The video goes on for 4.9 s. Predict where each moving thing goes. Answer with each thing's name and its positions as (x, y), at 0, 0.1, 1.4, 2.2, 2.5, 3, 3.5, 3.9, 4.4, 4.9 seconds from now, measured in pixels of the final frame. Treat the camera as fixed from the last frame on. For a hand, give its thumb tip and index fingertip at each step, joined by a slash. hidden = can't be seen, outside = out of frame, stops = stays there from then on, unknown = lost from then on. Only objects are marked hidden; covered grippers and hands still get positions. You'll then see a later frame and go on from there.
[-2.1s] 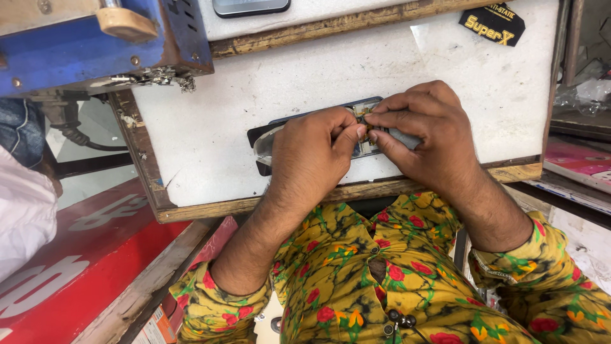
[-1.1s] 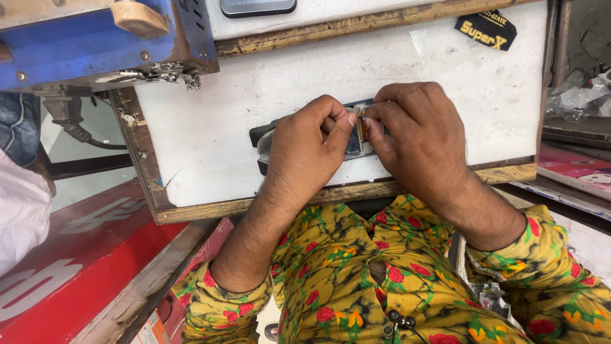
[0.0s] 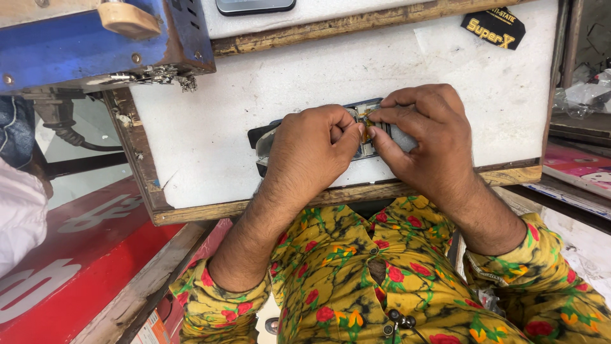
right hand: (379, 130)/(375, 115) (374, 131)/(374, 118) (483, 102)/(463, 97) (384, 142)/(379, 129) (382, 144)/(373, 130) (387, 157)/(375, 137) (392, 151)/(380, 128) (378, 134)/(377, 123) (392, 129)/(379, 128) (379, 135)/(377, 119)

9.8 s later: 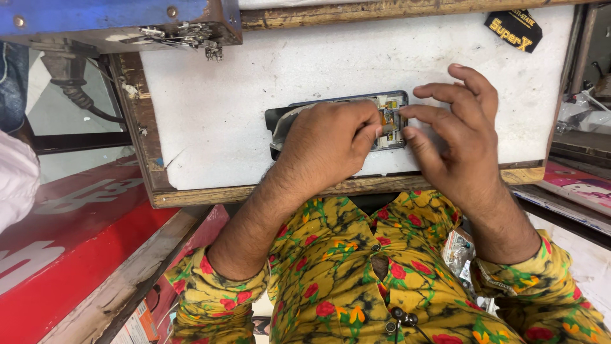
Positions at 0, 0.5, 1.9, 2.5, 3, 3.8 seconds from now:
left hand: (379, 128)/(371, 131) (376, 116)/(367, 117) (193, 126)/(190, 117) (177, 42)/(159, 48) (372, 152)/(369, 105) (367, 153)/(358, 107)
right hand: (406, 129)/(404, 113) (396, 130)/(399, 125) (594, 82)/(593, 80) (402, 120)/(403, 108) (405, 125)/(393, 106) (396, 119)/(383, 111)

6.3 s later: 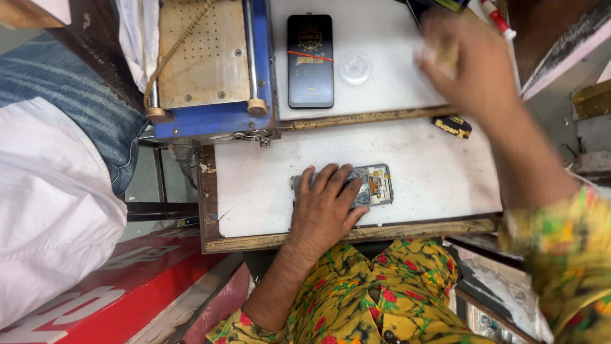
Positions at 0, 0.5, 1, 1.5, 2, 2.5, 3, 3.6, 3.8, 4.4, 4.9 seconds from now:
left hand: (367, 211)/(357, 180) (369, 217)/(360, 184) (369, 216)/(366, 186) (370, 217)/(371, 188) stops
right hand: (413, 85)/(422, 68) (382, 217)/(388, 182) (384, 214)/(384, 186) (384, 193)/(388, 186) (387, 191)/(391, 186) (387, 192)/(390, 186) (390, 200)/(389, 187) (388, 201)/(387, 191) (391, 201)/(384, 193) (392, 198)/(379, 191) (391, 196)/(377, 189)

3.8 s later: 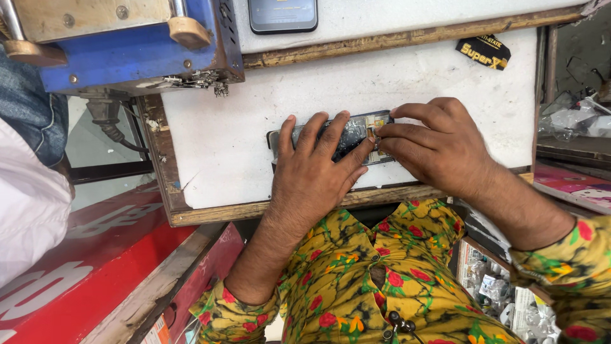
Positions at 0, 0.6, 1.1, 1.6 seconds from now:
right hand: (391, 152)/(383, 143) (393, 149)/(377, 140) (392, 146)/(375, 138) (411, 151)/(404, 136)

